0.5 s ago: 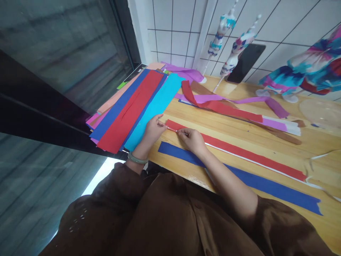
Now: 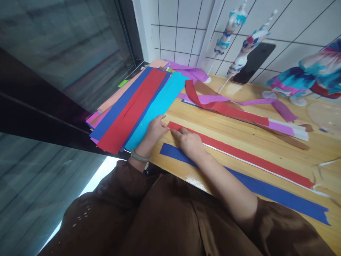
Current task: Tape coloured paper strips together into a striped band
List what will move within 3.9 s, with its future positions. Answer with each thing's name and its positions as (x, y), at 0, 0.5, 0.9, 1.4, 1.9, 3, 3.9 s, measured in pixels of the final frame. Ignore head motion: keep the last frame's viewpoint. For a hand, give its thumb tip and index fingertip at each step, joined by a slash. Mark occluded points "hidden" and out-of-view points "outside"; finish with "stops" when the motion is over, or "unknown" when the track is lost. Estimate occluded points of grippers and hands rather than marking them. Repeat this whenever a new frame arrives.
white tape backing strip: (237, 158) (237, 158) (235, 157) (238, 159) (238, 158) (252, 160) (247, 160)
right hand: (177, 137)/(173, 130) (178, 137)/(172, 130) (178, 137)/(173, 130) (177, 137)/(172, 130) (192, 136)/(187, 129) (308, 174)/(296, 160) (283, 186)/(278, 175)

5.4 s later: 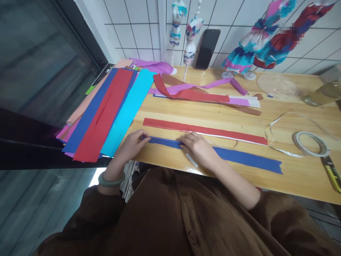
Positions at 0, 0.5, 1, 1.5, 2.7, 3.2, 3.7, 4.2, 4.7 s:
blue paper strip: (220, 153) (217, 152) (172, 136) (172, 133) (172, 131) stops
left hand: (149, 138)/(148, 138) (142, 127)/(137, 127) (142, 126)/(141, 125) (142, 125)/(139, 120) (141, 123)/(140, 118) stops
right hand: (182, 145)/(178, 141) (178, 135)/(173, 136) (180, 135)/(177, 134) (180, 132)/(177, 135) (181, 129)/(179, 132) stops

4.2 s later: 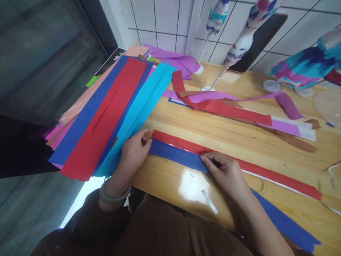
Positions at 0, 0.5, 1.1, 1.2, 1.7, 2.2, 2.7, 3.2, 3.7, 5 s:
blue paper strip: (195, 161) (196, 161) (196, 161) (196, 161) (196, 161) (196, 160) (195, 159) (195, 159) (196, 159) (202, 184)
left hand: (151, 140)/(151, 130) (151, 140)/(152, 131) (151, 141)/(152, 131) (151, 141)/(152, 131) (151, 140)/(151, 131) (153, 141)/(158, 142) (166, 140)/(159, 142) (169, 141)/(158, 141) (173, 141)/(164, 139) (203, 172)/(199, 164)
right hand: (203, 159)/(200, 159) (203, 157)/(200, 158) (203, 157)/(200, 157) (203, 157)/(200, 158) (204, 157)/(200, 158) (204, 157)/(200, 158) (204, 156)/(201, 156) (204, 156)/(201, 156) (204, 155)/(202, 156) (209, 208)/(204, 202)

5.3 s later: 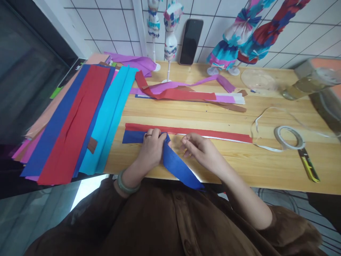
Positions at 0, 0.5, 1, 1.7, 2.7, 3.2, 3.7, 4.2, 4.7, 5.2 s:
blue paper strip: (169, 155) (170, 153) (168, 154) (168, 154) (169, 154) (186, 138) (188, 142) stops
white tape backing strip: (184, 135) (184, 137) (205, 137) (224, 147) (225, 132) stops
left hand: (169, 142)/(167, 138) (173, 145)/(167, 137) (175, 145)/(166, 138) (174, 144)/(167, 137) (170, 144)/(168, 136) (169, 149)/(168, 133) (170, 143)/(170, 136) (194, 132)/(191, 131) (196, 134)/(195, 130) (196, 134)/(195, 130)
right hand: (184, 141)/(183, 146) (189, 143)/(191, 148) (215, 140)/(216, 145) (255, 142)/(253, 137) (178, 166)/(182, 172) (207, 145)/(208, 148) (197, 143)/(206, 150) (202, 142)/(202, 146) (204, 141)/(205, 145) (204, 139)/(207, 144)

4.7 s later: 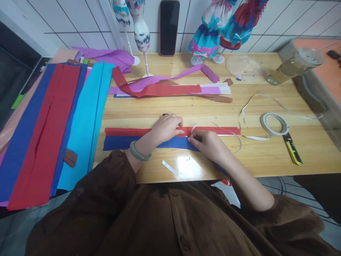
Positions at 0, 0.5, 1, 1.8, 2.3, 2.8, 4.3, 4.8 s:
blue paper strip: (176, 143) (176, 142) (176, 142) (179, 142) (174, 141) (167, 142) (162, 142) (160, 141)
white tape backing strip: (213, 124) (213, 124) (213, 124) (213, 124) (213, 124) (213, 124) (239, 122) (242, 123)
left hand: (182, 132)/(181, 128) (182, 132)/(181, 127) (183, 132)/(181, 128) (174, 144)/(174, 137) (170, 156)/(160, 140) (198, 156)/(189, 139) (199, 144)/(200, 137) (200, 141)/(199, 140)
right hand: (190, 139)/(191, 143) (191, 137)/(194, 141) (191, 137)/(195, 141) (192, 137)/(196, 140) (191, 137)/(197, 141) (193, 137)/(196, 140) (231, 131)/(228, 135) (237, 131)/(234, 134)

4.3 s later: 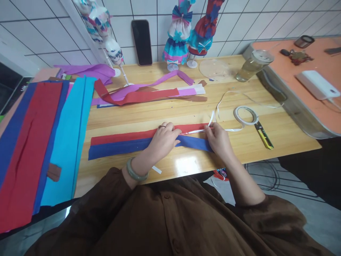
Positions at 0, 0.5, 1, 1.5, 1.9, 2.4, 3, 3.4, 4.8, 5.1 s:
blue paper strip: (145, 144) (143, 143) (146, 141) (146, 142) (145, 142) (146, 142) (146, 143) (146, 142) (155, 142) (159, 141)
white tape backing strip: (212, 117) (215, 118) (221, 130) (224, 120) stops
left hand: (179, 142)/(180, 135) (180, 140)/(180, 138) (180, 138)/(180, 138) (179, 139)/(180, 138) (180, 138)/(181, 136) (177, 135)/(181, 135) (176, 135)/(181, 135) (177, 135)/(181, 134) (188, 162)/(188, 144) (198, 157)/(194, 140)
right hand: (206, 126)/(206, 130) (211, 125)/(211, 129) (233, 128)/(234, 130) (186, 141)/(184, 137) (193, 136)/(194, 138) (197, 133)/(197, 137) (196, 132)/(200, 136) (195, 132)/(199, 136) (198, 131)/(202, 134) (207, 129)/(207, 132)

